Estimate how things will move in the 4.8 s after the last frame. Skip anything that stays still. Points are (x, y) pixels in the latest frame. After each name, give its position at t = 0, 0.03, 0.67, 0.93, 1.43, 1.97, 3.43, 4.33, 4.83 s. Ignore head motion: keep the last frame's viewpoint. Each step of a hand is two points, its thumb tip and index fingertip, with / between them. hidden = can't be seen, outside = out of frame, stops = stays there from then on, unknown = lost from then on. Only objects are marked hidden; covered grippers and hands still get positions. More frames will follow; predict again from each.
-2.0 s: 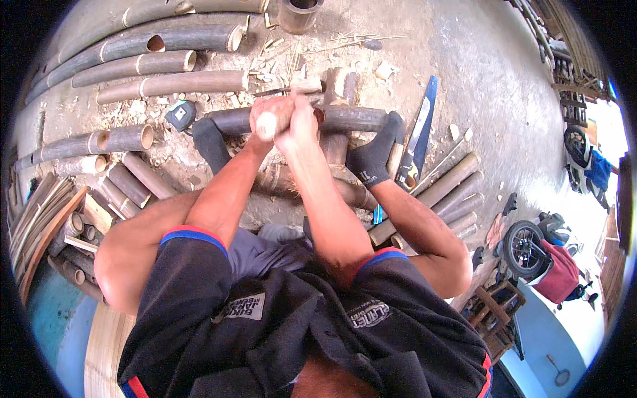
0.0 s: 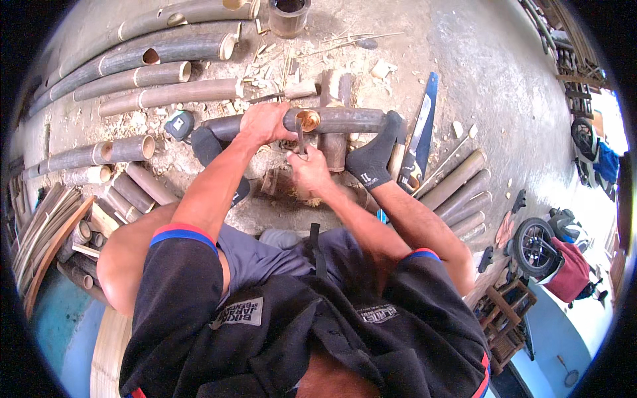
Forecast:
wooden-handled carving knife: (303, 151) (301, 151) (310, 149) (331, 140) (334, 113) (290, 132) (307, 168) stops
dark bamboo tube with a hole: (297, 120) (296, 120) (292, 118) (292, 116) (291, 113) (288, 120) (302, 143) stops
light brown bamboo pole: (169, 95) (169, 95) (169, 95) (169, 95) (169, 95) (169, 95) (137, 79) (257, 55) (320, 60)
left hand: (298, 140)/(285, 116) (297, 138)/(285, 115) (298, 131)/(284, 110) (300, 135)/(284, 112) (299, 137)/(287, 112) (290, 125)/(281, 109) (138, 71)/(142, 57) (303, 68)/(286, 55) (361, 83)/(322, 49)
right hand: (289, 155)/(293, 155) (287, 151)/(290, 151) (296, 141)/(297, 145) (317, 146)/(324, 148) (335, 126)/(343, 121) (296, 106)/(291, 115) (315, 225)/(325, 208) (311, 222)/(321, 209) (336, 205)/(343, 181)

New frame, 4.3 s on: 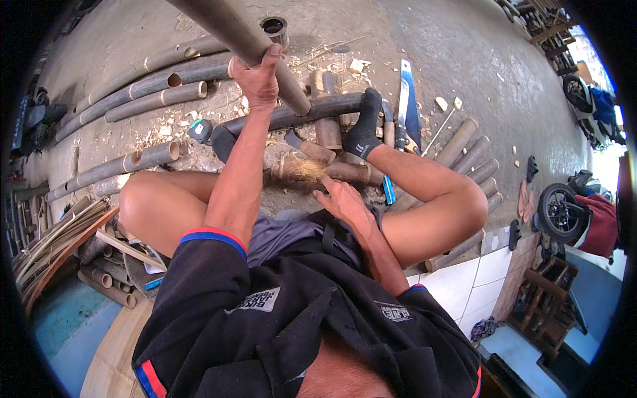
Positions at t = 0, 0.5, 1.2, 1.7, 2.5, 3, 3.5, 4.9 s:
light brown bamboo pole: (249, 42) (285, 40) (303, 47) (301, 46) (294, 40) (297, 39) (299, 40) (283, 42)
left hand: (277, 47)/(268, 47) (316, 49)/(290, 40) (329, 71)/(307, 54) (332, 66)/(310, 50) (324, 64)/(304, 48) (327, 62)/(305, 47) (327, 64)/(306, 50) (316, 63)/(292, 57)
right hand: (317, 194)/(325, 185) (327, 153)/(333, 140) (182, 18)/outside outside outside outside outside unknown

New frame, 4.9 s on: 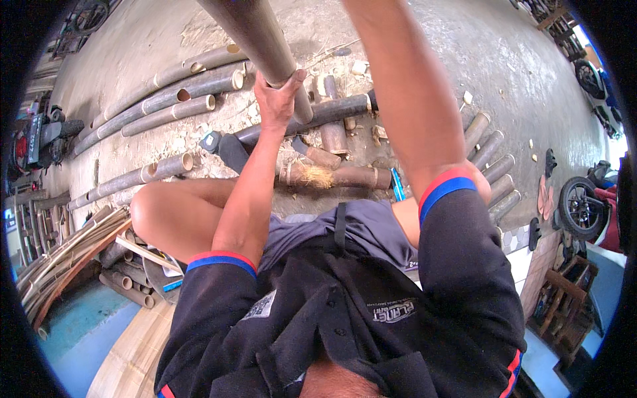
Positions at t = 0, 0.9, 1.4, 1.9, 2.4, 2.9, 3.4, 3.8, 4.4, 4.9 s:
wooden-handled carving knife: (314, 153) (314, 153) (312, 151) (295, 56) (285, 97) (305, 88) (324, 91) (339, 113) (278, 99) (274, 148)
light brown bamboo pole: (271, 55) (218, 77) (203, 124) stops
left hand: (306, 71)/(285, 66) (233, 72)/(225, 79) (205, 111)/(200, 126) (277, 45)/(304, 65) (262, 93)/(290, 91) (290, 75)/(314, 90) (321, 77)/(333, 97) (347, 100)/(349, 105) (284, 95)/(285, 93) (283, 130)/(286, 127)

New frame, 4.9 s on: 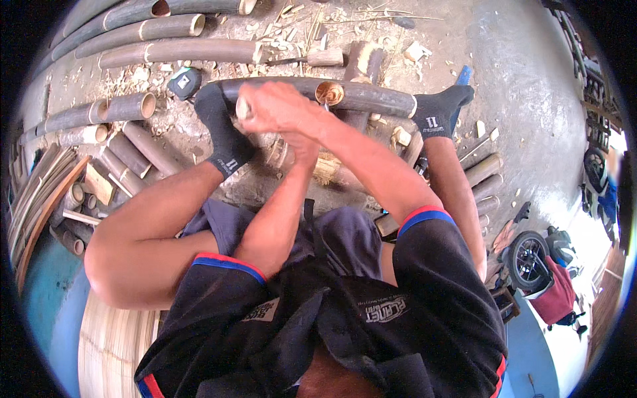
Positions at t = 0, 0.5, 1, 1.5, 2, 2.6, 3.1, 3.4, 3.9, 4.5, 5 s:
wooden-handled carving knife: (271, 119) (306, 56) (357, 58) (361, 66) (285, 75) (402, 90) (313, 128) (327, 125) (355, 116) (330, 124) (365, 157)
left hand: (289, 96)/(292, 88) (278, 42)/(319, 49) (354, 34)/(361, 74) (379, 46)/(355, 79) (280, 74)/(302, 78) (423, 54)/(382, 70) (322, 108)/(318, 75) (340, 111)/(317, 76) (347, 102)/(319, 78) (313, 104)/(309, 75) (232, 34)/(189, 50)
right hand: (245, 117)/(249, 97) (261, 41)/(266, 36) (353, 18)/(361, 23) (389, 35)/(386, 38) (244, 69)/(243, 64) (391, 99)/(411, 80) (295, 128)/(303, 122) (311, 129)/(317, 126) (347, 130)/(353, 128) (315, 133)/(316, 130) (350, 163)/(365, 154)

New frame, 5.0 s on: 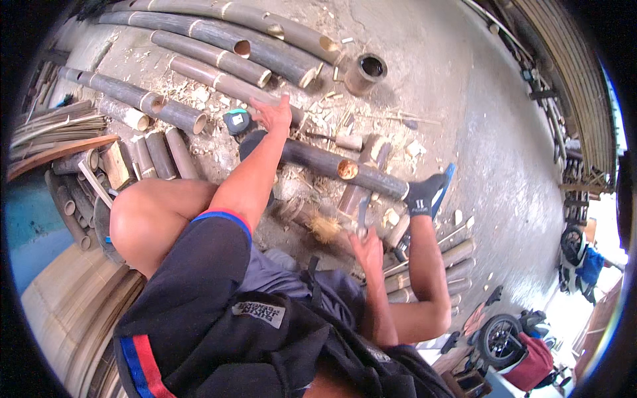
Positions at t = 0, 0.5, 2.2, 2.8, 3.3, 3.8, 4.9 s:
wooden-handled carving knife: (362, 229) (384, 221) (391, 260) (391, 260) (391, 260) (391, 260) hidden
light brown bamboo pole: (237, 89) (227, 85) (426, 146) (424, 143) (423, 117) (427, 123) (398, 138)
frayed bamboo log mallet: (326, 229) (326, 229) (507, 382) (516, 374) (533, 299) (531, 307) (327, 226)
left hand: (289, 101)/(251, 97) (256, 86)/(244, 89) (442, 176)/(425, 139) (440, 168)/(423, 129) (440, 133)/(422, 104) (444, 139)/(426, 106) (397, 159)/(387, 133)
right hand: (350, 230)/(362, 227) (373, 226)/(388, 220) (514, 360)/(583, 310) (510, 351)/(596, 301) (559, 264)/(618, 203) (553, 261)/(611, 203) (357, 222)/(378, 199)

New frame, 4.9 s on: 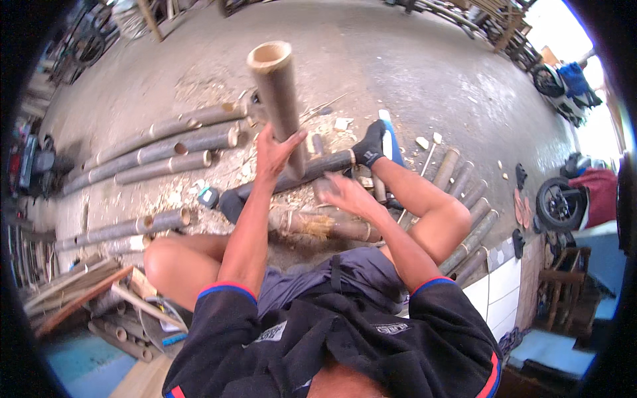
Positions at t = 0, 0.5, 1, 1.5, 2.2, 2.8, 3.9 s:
light brown bamboo pole: (285, 121) (287, 106) (297, 91) (299, 137) (466, 263) (467, 272) (468, 274)
left hand: (301, 134)/(288, 127) (292, 129)/(270, 104) (291, 117)/(272, 105) (177, 84)/(216, 74) (109, 238)/(126, 202) (171, 268)/(181, 266) (176, 259)/(187, 261)
right hand: (322, 198)/(328, 174) (239, 105)/(248, 74) (248, 99)/(235, 73) (321, 190)/(336, 153) (451, 268)/(452, 274) (468, 247)/(468, 246) (337, 193)/(348, 184)

